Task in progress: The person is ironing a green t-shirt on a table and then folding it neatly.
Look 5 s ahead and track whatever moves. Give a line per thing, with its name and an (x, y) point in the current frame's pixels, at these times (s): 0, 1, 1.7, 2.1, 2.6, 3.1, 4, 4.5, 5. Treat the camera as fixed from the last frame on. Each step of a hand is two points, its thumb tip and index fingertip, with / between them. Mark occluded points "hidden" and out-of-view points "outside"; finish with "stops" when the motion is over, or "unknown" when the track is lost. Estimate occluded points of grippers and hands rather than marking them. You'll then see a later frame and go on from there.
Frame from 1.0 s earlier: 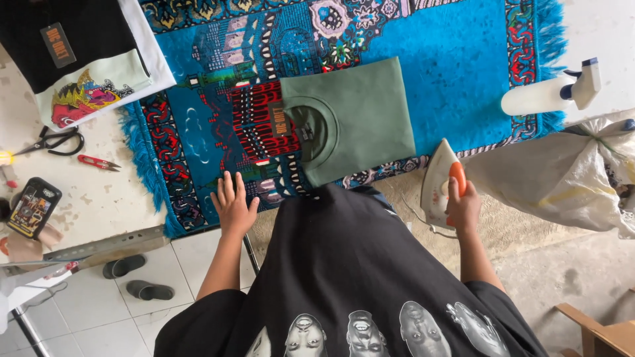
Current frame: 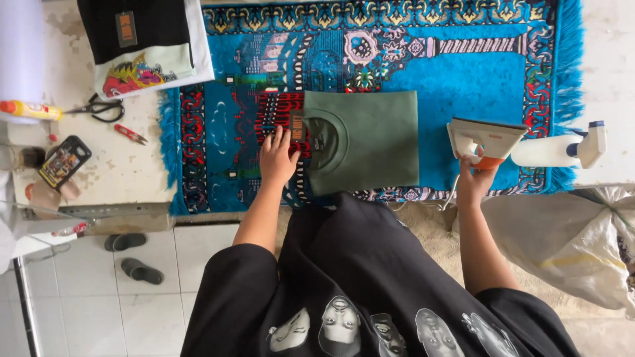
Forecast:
green t-shirt with hang tag: (362, 141) (362, 141) (362, 140) (363, 143) (348, 128) (328, 138) (320, 146) (319, 157) (247, 144)
left hand: (298, 153)/(288, 132) (364, 167)/(352, 139) (330, 152)/(315, 150) (332, 146)/(315, 135) (301, 135)/(292, 108) (288, 171)/(287, 178) (292, 159)/(280, 152) (289, 163)/(283, 160) (211, 148)/(208, 139)
right hand: (465, 154)/(492, 148) (428, 221)/(457, 218) (386, 152)/(385, 131) (404, 144)/(420, 141) (399, 160)/(402, 151) (382, 152)/(392, 147) (359, 136)/(360, 134) (351, 147)/(356, 147) (292, 141)/(295, 132)

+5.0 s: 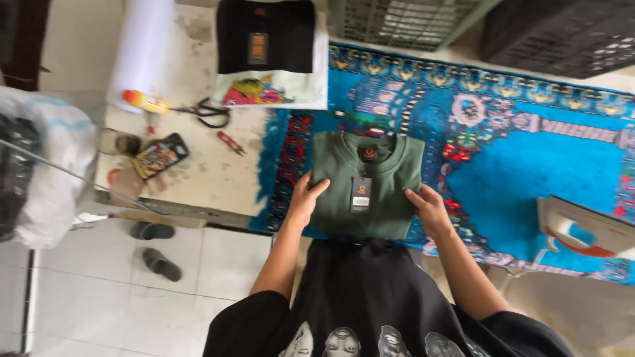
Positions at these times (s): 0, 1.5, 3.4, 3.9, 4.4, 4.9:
green t-shirt with hang tag: (364, 184) (265, 44) (269, 39) stops
left hand: (335, 181)/(328, 170) (223, 39)/(190, 22) (359, 240)/(379, 227) (356, 235)/(377, 224) (356, 226)/(370, 205) (369, 126)/(368, 103)
right hand: (403, 190)/(405, 181) (304, 61)/(310, 34) unknown

